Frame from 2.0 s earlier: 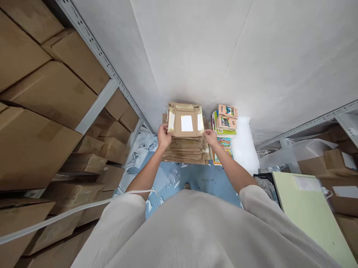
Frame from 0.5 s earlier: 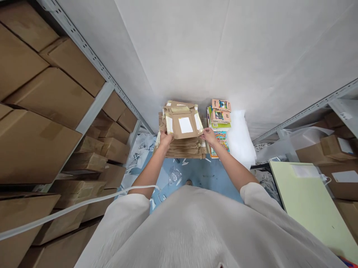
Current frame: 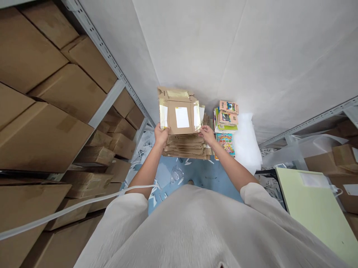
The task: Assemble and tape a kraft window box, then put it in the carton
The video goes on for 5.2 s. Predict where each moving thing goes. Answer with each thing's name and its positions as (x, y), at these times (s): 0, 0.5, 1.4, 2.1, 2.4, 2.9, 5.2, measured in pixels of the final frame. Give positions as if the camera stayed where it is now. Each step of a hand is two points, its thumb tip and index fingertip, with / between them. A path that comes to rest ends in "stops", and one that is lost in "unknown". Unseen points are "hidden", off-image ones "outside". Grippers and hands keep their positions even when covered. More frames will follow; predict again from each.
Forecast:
small kraft cardboard box with white labels: (180, 114) (188, 103) (306, 171) (324, 213) (321, 209) (313, 205) (355, 223)
left hand: (170, 127)/(166, 124) (178, 121)/(173, 117) (284, 168)/(281, 161) (305, 197)/(308, 194) (304, 191)/(309, 189) (295, 184)/(298, 184) (334, 198)/(334, 196)
right hand: (198, 127)/(202, 128) (211, 120)/(213, 121) (316, 201)/(316, 202) (311, 232)/(318, 239) (309, 224)/(314, 228) (321, 226)/(322, 227) outside

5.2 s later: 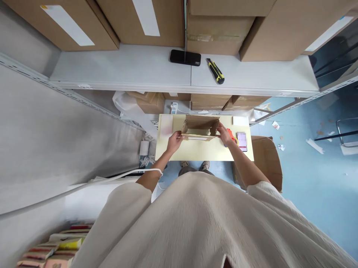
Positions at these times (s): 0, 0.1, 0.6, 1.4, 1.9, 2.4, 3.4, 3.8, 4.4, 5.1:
small kraft cardboard box with white labels: (200, 130) (201, 130) (200, 129) (200, 130) (200, 131) (199, 139) (199, 134) stops
orange and blue tape dispenser: (231, 135) (231, 135) (231, 135) (231, 135) (231, 135) (231, 135) (228, 137) (229, 136) (209, 125) (211, 129)
left hand: (184, 136)/(183, 133) (184, 137)/(183, 133) (187, 138)/(187, 134) (187, 132)/(184, 122) (187, 133)/(187, 124) (186, 143)/(187, 133) (195, 140)/(198, 132) stops
right hand: (214, 128)/(213, 122) (216, 128)/(214, 122) (214, 129)/(213, 126) (212, 131)/(214, 119) (213, 131)/(213, 123) (211, 139)/(211, 131) (221, 139)/(226, 140) (227, 140)/(228, 141) (217, 128)/(214, 128) (215, 136)/(216, 129)

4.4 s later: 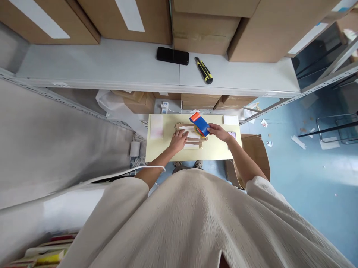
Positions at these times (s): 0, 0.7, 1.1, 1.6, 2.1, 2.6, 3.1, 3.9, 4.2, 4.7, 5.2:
orange and blue tape dispenser: (200, 125) (202, 129) (207, 130) (203, 131) (199, 130) (191, 130) (190, 130) (192, 130) (194, 130) (220, 130) (222, 132)
left hand: (186, 140)/(190, 133) (185, 140)/(189, 132) (191, 124)/(189, 122) (191, 126)/(184, 118) (170, 127)/(161, 122) (169, 133)/(163, 129) (178, 133)/(172, 131) (186, 141)/(184, 122) (186, 141)/(184, 123) (182, 142)/(179, 123) (178, 142)/(177, 123)
right hand: (207, 128)/(205, 128) (205, 137)/(206, 129) (207, 137)/(209, 129) (206, 138)/(207, 130) (205, 136)/(205, 129) (204, 136)/(201, 128) (204, 135)/(201, 128) (203, 135)/(200, 127) (204, 137)/(201, 128) (228, 136)/(226, 129) (229, 137)/(226, 131)

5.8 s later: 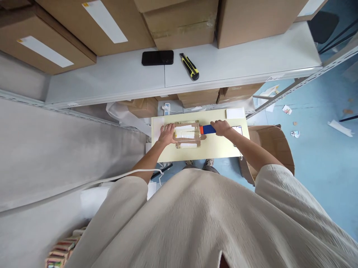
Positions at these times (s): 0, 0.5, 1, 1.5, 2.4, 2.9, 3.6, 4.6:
small kraft cardboard box with white labels: (187, 134) (186, 134) (187, 134) (186, 134) (186, 133) (186, 132) (189, 132) (184, 125)
orange and blue tape dispenser: (209, 130) (207, 130) (212, 131) (220, 129) stops
left hand: (176, 143)/(175, 124) (177, 142)/(175, 124) (179, 143)/(177, 123) (181, 141)/(177, 123) (180, 132)/(172, 121) (175, 128)/(173, 121) (179, 142)/(175, 141) (167, 125)/(171, 127)
right hand: (217, 133)/(212, 126) (216, 133)/(211, 126) (214, 138)/(217, 133) (221, 132)/(223, 132) (196, 131)/(203, 119) (197, 128)/(199, 119) (201, 138)/(205, 136) (205, 122)/(204, 121)

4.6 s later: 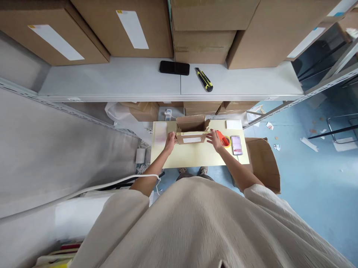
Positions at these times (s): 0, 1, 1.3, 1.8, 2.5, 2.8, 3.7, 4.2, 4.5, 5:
white foam-wrapped packet: (160, 133) (160, 133) (160, 133) (160, 133) (159, 132) (160, 133) (160, 128) (191, 124) (193, 133) (191, 137)
left hand: (175, 130)/(176, 132) (184, 143)/(184, 140) (186, 148)/(184, 138) (186, 150)/(184, 138) (162, 136)/(161, 134) (159, 137)/(156, 136) (161, 133)/(157, 133) (185, 128)/(182, 124) (188, 134)/(188, 131) (175, 131)/(178, 127)
right hand: (212, 129)/(209, 129) (200, 143)/(198, 134) (199, 145)/(199, 132) (198, 150)/(197, 129) (198, 148)/(199, 128) (199, 149)/(199, 128) (201, 148)/(198, 128) (199, 146)/(201, 126) (201, 145)/(206, 126) (205, 137)/(211, 123)

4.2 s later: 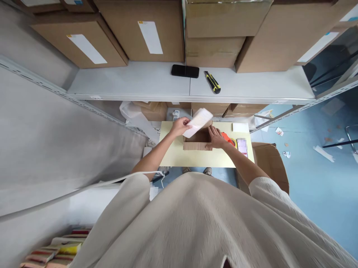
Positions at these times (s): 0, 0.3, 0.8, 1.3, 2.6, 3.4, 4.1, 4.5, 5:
white foam-wrapped packet: (197, 123) (199, 133) (197, 136) (197, 136) (197, 136) hidden hidden hidden hidden
left hand: (192, 127)/(188, 124) (194, 133)/(194, 131) (181, 130)/(185, 127) (181, 146)/(186, 140) (188, 137)/(188, 137) (187, 138)/(184, 128) (193, 143)/(195, 135) (192, 142)/(194, 134) (190, 142)/(194, 136)
right hand: (205, 146)/(207, 126) (206, 145)/(212, 127) (210, 137)/(217, 124) (214, 134)/(212, 131) (210, 132)/(210, 134) (210, 134)/(210, 122) (210, 139)/(209, 131) (225, 143)/(226, 139) (225, 141)/(225, 143)

